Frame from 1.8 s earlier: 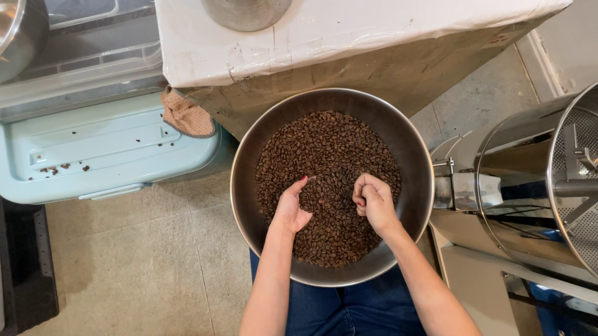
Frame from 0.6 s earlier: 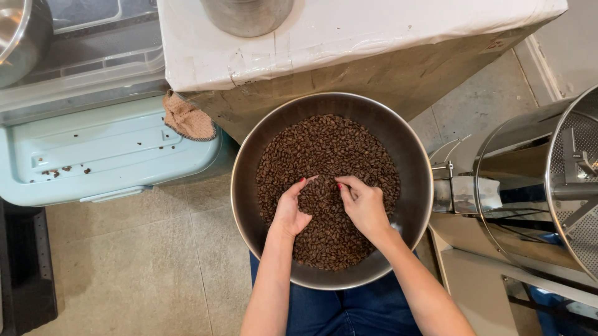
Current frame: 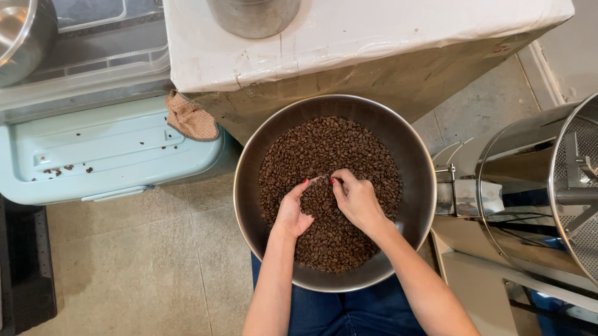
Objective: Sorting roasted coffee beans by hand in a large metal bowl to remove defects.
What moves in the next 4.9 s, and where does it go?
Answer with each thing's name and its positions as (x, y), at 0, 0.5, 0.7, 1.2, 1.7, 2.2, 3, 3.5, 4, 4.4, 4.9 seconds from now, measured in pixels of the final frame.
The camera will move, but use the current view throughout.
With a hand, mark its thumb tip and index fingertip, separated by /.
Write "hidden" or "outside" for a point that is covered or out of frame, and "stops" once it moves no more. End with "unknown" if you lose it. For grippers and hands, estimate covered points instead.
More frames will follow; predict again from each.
left hand: (307, 181)/(324, 176) (308, 182)/(327, 175) (309, 184)/(327, 175) (311, 189)/(327, 173) (303, 193)/(311, 175) (306, 234)/(295, 217) (305, 261)/(297, 243) (304, 239)/(306, 232) (290, 194)/(297, 214) (283, 195)/(302, 197) (284, 198)/(302, 196)
right hand: (338, 181)/(333, 181) (361, 192)/(356, 198) (358, 191)/(348, 199) (354, 188)/(344, 184) (382, 193)/(372, 189) (384, 197)/(375, 193) (350, 193)/(350, 189) (376, 193)/(375, 193) (370, 196)/(361, 202) (348, 196)/(337, 192) (345, 187)/(334, 184)

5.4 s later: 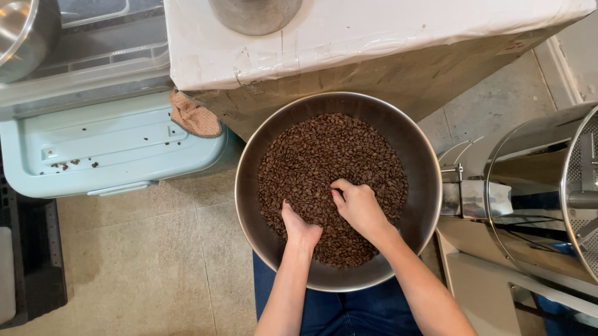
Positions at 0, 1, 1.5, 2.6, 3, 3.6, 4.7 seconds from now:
roasted coffee beans: (332, 189) (332, 188) (331, 189) (319, 195) stops
left hand: (288, 193)/(306, 186) (296, 189)/(310, 180) (297, 191)/(309, 181) (308, 202)/(309, 189) (304, 204)/(305, 188) (299, 201)/(298, 184) (289, 185)/(286, 169)
right hand: (336, 191)/(330, 188) (345, 189)/(339, 189) (344, 192)/(339, 190) outside outside (316, 132)/(322, 115) (355, 140)/(363, 135)

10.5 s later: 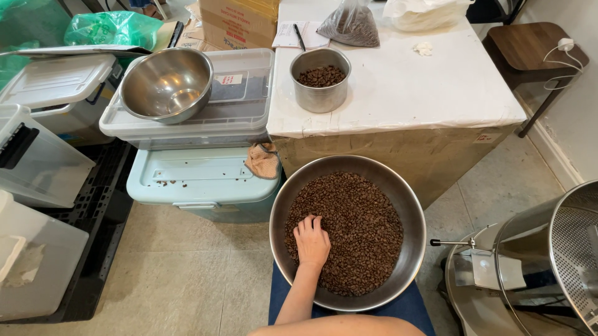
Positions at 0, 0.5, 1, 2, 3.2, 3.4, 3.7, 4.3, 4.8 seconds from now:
left hand: (319, 229)/(320, 220) (319, 230)/(321, 220) (321, 230)/(320, 217) (322, 221)/(309, 211) (312, 222)/(303, 224) (311, 222)/(302, 224) (316, 220)/(309, 219) (323, 226)/(325, 217) (323, 228)/(327, 220)

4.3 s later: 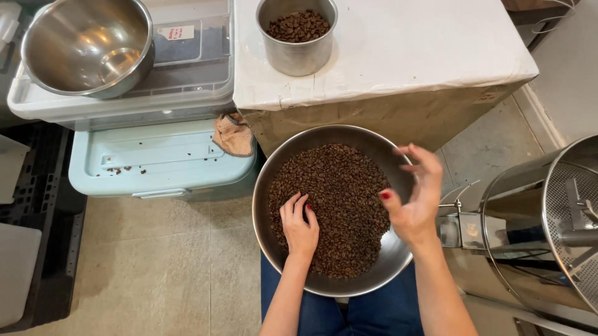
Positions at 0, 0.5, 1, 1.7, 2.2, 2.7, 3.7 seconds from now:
left hand: (305, 205)/(307, 196) (305, 208)/(309, 198) (328, 210)/(321, 198) (300, 187)/(283, 177) (298, 190)/(290, 186) (286, 185)/(288, 183) (286, 194)/(292, 189)
right hand: (370, 186)/(412, 143) (393, 198)/(400, 175) (334, 212)/(334, 204) (377, 179)/(385, 172) (331, 213)/(336, 189) (345, 221)/(327, 203) (334, 200)/(328, 196)

